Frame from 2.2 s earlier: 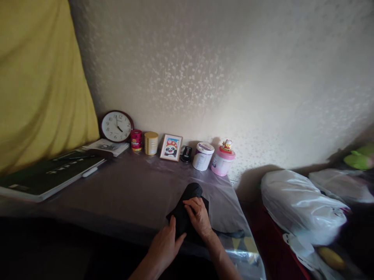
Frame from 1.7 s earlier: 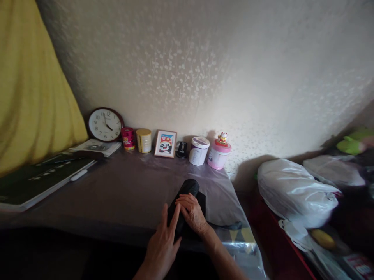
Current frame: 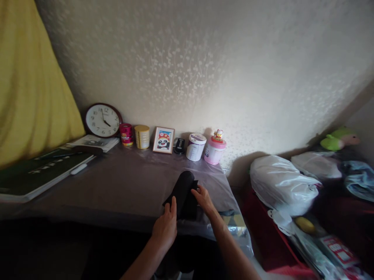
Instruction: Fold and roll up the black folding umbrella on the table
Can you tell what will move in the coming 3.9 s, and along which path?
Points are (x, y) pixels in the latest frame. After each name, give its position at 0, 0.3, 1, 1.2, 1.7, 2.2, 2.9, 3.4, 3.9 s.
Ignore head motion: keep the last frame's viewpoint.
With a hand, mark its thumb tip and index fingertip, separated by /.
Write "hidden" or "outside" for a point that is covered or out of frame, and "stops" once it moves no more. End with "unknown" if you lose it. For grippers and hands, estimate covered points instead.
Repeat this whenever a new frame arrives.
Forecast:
left hand: (169, 221)/(174, 199) (170, 219)/(174, 196) (168, 220)/(175, 197) (171, 223)/(177, 200) (175, 224)/(171, 203) (176, 219)/(180, 236) (186, 226)/(184, 236) (191, 227)/(191, 233) (193, 230)/(187, 220)

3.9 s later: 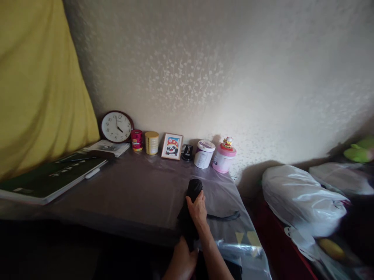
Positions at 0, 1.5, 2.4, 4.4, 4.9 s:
black folding umbrella: (191, 213) (192, 213) (194, 214) hidden (195, 220)
left hand: (202, 246)/(195, 233) (199, 256)/(190, 236) (195, 259)/(188, 232) unknown
right hand: (189, 197)/(201, 190) (196, 198)/(204, 191) (197, 201)/(203, 193) unknown

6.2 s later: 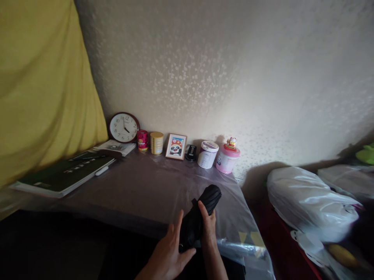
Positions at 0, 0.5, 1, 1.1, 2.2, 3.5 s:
black folding umbrella: (198, 216) (196, 209) (192, 210) stops
left hand: (188, 248)/(182, 211) (185, 231)/(188, 205) (185, 231)/(190, 209) (186, 231)/(190, 210) (179, 239)/(184, 213) (169, 243)/(182, 216)
right hand: (201, 202)/(202, 201) (196, 202)/(204, 200) (197, 208)/(196, 207) (198, 208)/(198, 208) (186, 204)/(185, 209) (215, 204)/(212, 202)

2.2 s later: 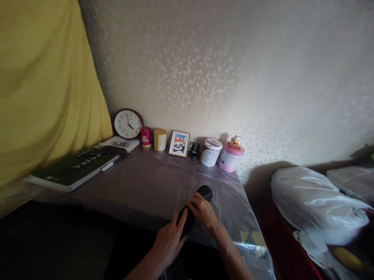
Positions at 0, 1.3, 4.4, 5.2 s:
black folding umbrella: (192, 210) (194, 211) hidden (194, 200)
left hand: (180, 236)/(186, 211) (171, 239)/(184, 214) unknown
right hand: (188, 202)/(187, 208) (217, 204)/(214, 201) unknown

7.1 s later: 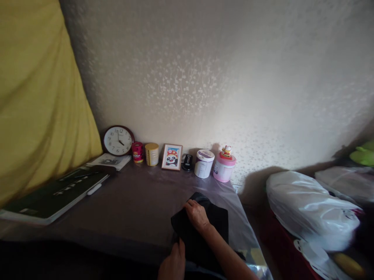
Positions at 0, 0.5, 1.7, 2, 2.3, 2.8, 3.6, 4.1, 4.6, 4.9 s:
left hand: (174, 261)/(183, 238) (179, 268)/(190, 232) (177, 267)/(193, 231) (176, 266)/(191, 231) (177, 270)/(189, 231) (180, 265)/(187, 230) (191, 257)/(195, 238) (184, 251)/(193, 231) (182, 255)/(193, 230) (183, 259)/(191, 229)
right hand: (187, 206)/(184, 208) (186, 207)/(183, 208) (206, 195)/(204, 198) unknown

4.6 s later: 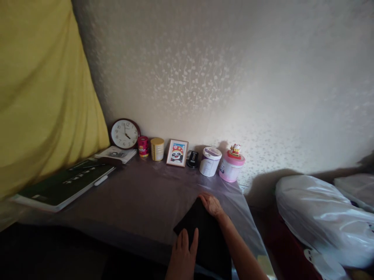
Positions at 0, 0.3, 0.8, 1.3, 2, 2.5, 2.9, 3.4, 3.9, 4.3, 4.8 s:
left hand: (184, 254)/(196, 230) (185, 259)/(194, 229) (179, 266)/(191, 227) (180, 267)/(190, 228) (189, 263)/(193, 230) (184, 257)/(185, 237) (190, 251)/(195, 227) (188, 257)/(194, 227) (189, 258)/(192, 227) (181, 261)/(189, 224) (182, 261)/(188, 224)
right hand: (200, 196)/(196, 200) (217, 197)/(214, 198) (233, 228)/(228, 229) (224, 219)/(222, 218) (198, 200)/(200, 196) (193, 205)/(190, 204) (190, 219)/(184, 219) (197, 207)/(191, 206) (215, 196)/(212, 197) (230, 223)/(227, 225) (223, 217)/(221, 221)

